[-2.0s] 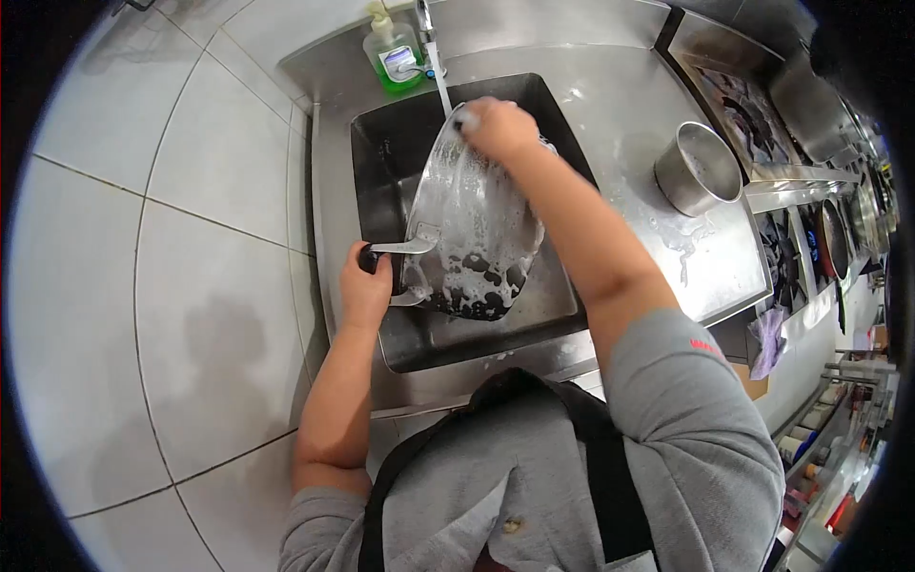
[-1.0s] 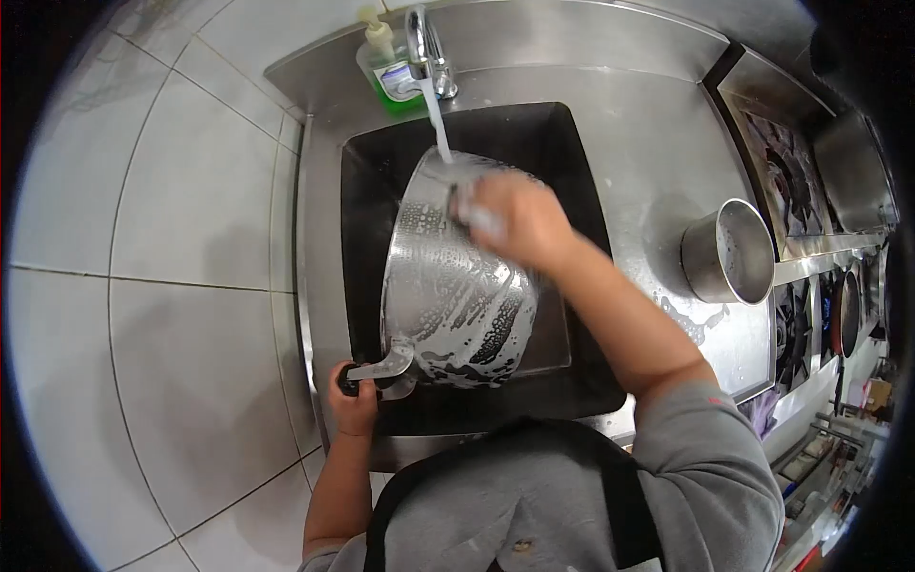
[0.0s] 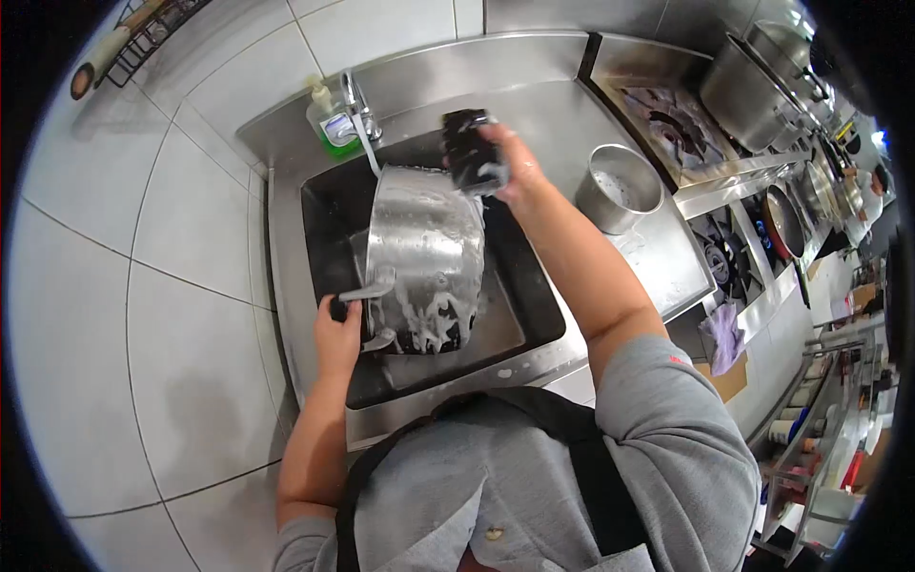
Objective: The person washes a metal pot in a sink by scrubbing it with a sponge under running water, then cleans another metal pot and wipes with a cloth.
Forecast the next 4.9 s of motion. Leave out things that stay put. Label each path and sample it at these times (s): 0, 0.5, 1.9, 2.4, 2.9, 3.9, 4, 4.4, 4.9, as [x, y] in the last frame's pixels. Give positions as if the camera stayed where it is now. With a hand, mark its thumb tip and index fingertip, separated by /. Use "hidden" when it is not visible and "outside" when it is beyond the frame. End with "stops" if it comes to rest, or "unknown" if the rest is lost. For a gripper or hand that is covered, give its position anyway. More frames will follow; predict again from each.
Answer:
large steel pot with black handles: [425, 257] [437, 249] [407, 226] [400, 250] [421, 242] [372, 267] [346, 256] [337, 257] [392, 244]
dark scouring sponge: [472, 150] [615, 169] [618, 191] [618, 191] hidden hidden hidden hidden hidden
left hand: [352, 299]/[340, 295] [388, 158]/[385, 167] [358, 157]/[356, 159] [378, 147]/[370, 150] [364, 142]/[369, 151] [336, 322]/[342, 332] [308, 316]/[314, 323] [269, 308]/[276, 317] [325, 249]/[327, 226]
right hand: [476, 131]/[461, 132] [621, 147]/[634, 141] [432, 278]/[414, 249] [397, 146]/[401, 156] [489, 262]/[463, 282] [389, 173]/[389, 169] [375, 152]/[372, 153] [412, 244]/[413, 236] [450, 225]/[435, 239]

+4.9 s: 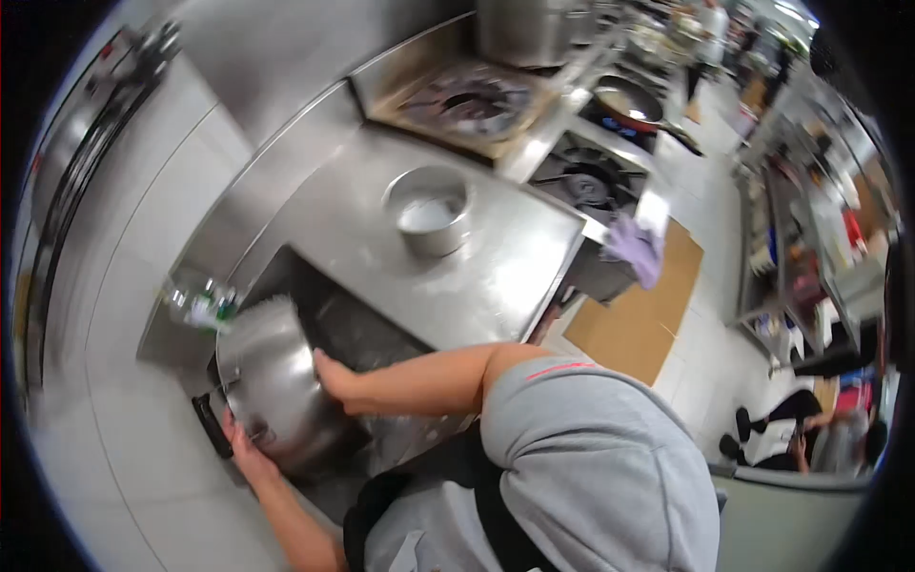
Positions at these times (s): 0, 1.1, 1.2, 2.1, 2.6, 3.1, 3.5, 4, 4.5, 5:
large steel pot with black handles: [283, 386] [300, 418] [303, 412] [308, 367] [321, 385] [309, 384] stops
small steel pot: [429, 210] [429, 210] [429, 210] [429, 210] [429, 210] [429, 210] [428, 209] [252, 267] [222, 291] [234, 289]
purple cloth: [633, 249] [633, 249] [633, 249] [633, 249] [633, 249] [630, 242] [576, 199] [460, 257] [439, 259] [395, 305]
left hand: [237, 423]/[230, 403] [219, 371]/[220, 362] [229, 364]/[235, 358] [223, 335]/[225, 328] [207, 350]/[209, 339] [253, 350]/[234, 343] [407, 213]/[395, 213] [240, 283]/[239, 284] [215, 303]/[216, 302] [224, 305]/[220, 304]
right hand: [310, 346]/[315, 357] [280, 410]/[289, 398] [278, 408]/[287, 400] [227, 341]/[218, 355] [411, 356]/[391, 353] [627, 265]/[628, 244] [573, 216]/[582, 204] [448, 276]/[437, 241] [436, 274]/[421, 246] [386, 330]/[363, 314]

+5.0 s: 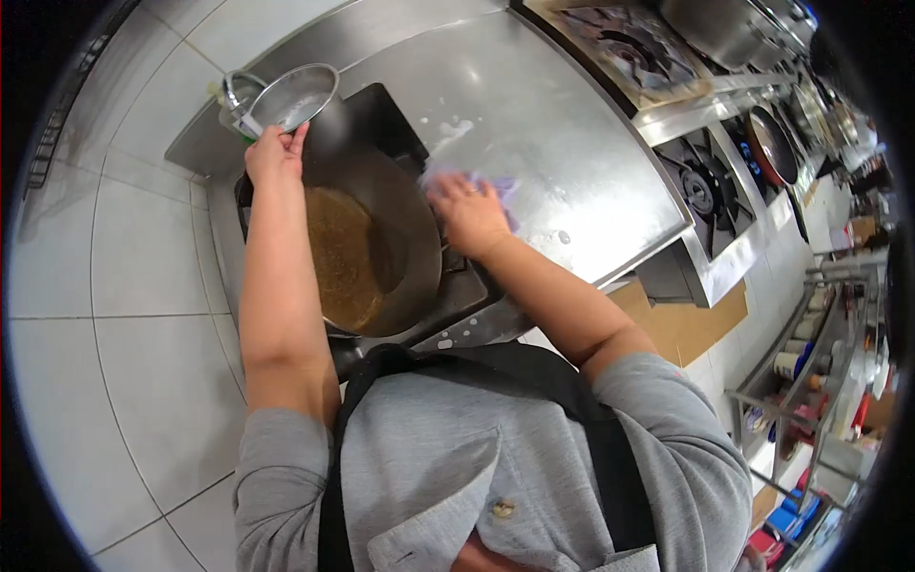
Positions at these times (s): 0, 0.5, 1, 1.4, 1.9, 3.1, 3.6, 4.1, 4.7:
dark scouring sponge: hidden [349, 155] [334, 231] [300, 279] [353, 252] [378, 248] [408, 135] [555, 77] hidden
small steel pot: [300, 109] [345, 155] [334, 219] [294, 270] [352, 244] [372, 244] [400, 125] [544, 71] [557, 111]
purple cloth: [475, 196] [611, 201] [369, 373] [347, 372] [517, 182] [388, 108] [504, 244] [513, 223] [489, 218]
left hand: [282, 122]/[278, 120] [311, 166]/[303, 168] [295, 253]/[279, 255] [256, 309]/[244, 310] [310, 277]/[297, 281] [333, 280]/[318, 278] [351, 149]/[332, 147] [517, 74]/[500, 70] [514, 118]/[508, 121]
right hand: [450, 216]/[433, 188] [597, 200]/[620, 172] [392, 390]/[361, 372] [361, 374]/[338, 361] [500, 215]/[526, 161] [381, 93]/[364, 93] [509, 278]/[491, 238] [525, 247]/[501, 218] [502, 228]/[481, 204]

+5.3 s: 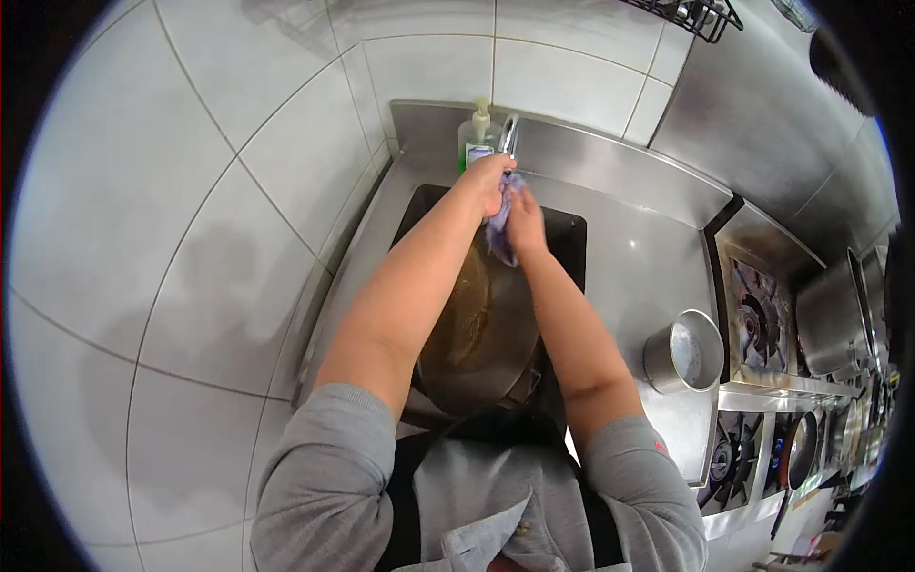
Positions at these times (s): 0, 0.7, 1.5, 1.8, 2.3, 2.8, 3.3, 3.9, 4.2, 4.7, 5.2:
purple cloth: [503, 219] [507, 214] [494, 210] [503, 225] [493, 207] [490, 193] [539, 240] [522, 303] [528, 343] [523, 327] [525, 357]
left hand: [515, 161]/[513, 161] [483, 191]/[497, 175] [485, 182]/[480, 166] [486, 187]/[494, 172] [499, 175]/[498, 172] [477, 149]/[480, 137] [528, 161]/[556, 177] [531, 277]/[545, 289] [543, 316]/[545, 333] [517, 336]/[511, 329] [523, 330]/[528, 321]
right hand: [512, 185]/[511, 180] [506, 179]/[503, 171] [494, 183]/[492, 168] [491, 177]/[485, 170] [491, 198]/[501, 176] [486, 209]/[502, 196] [531, 202]/[537, 169] [544, 289]/[544, 264] [538, 330]/[554, 298] [531, 324]/[525, 313] [511, 364]/[517, 363]

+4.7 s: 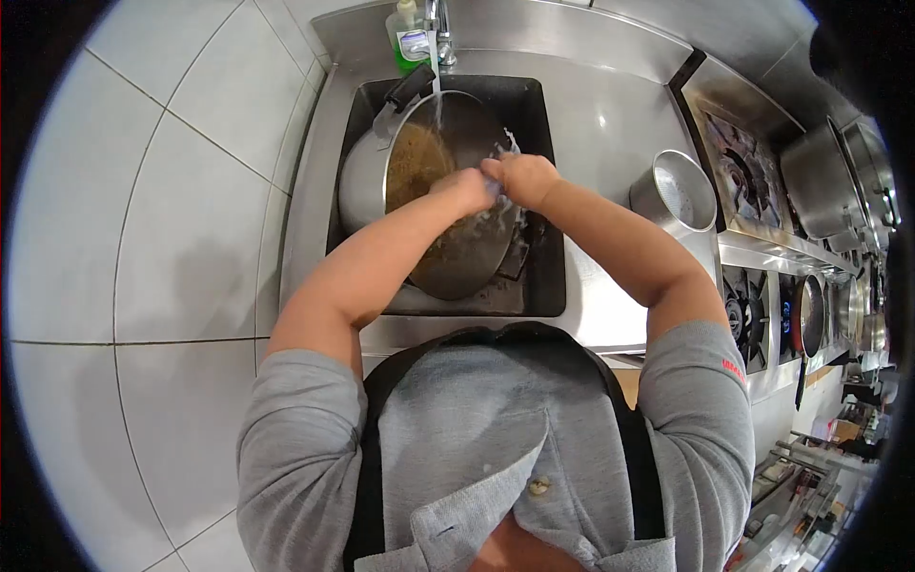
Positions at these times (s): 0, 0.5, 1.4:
purple cloth: [493, 186] [502, 215] [591, 246]
left hand: [489, 196]/[482, 192] [495, 189]/[498, 179] [418, 72]/[396, 78]
right hand: [502, 181]/[492, 171] [488, 223]/[495, 221] [615, 237]/[619, 229]

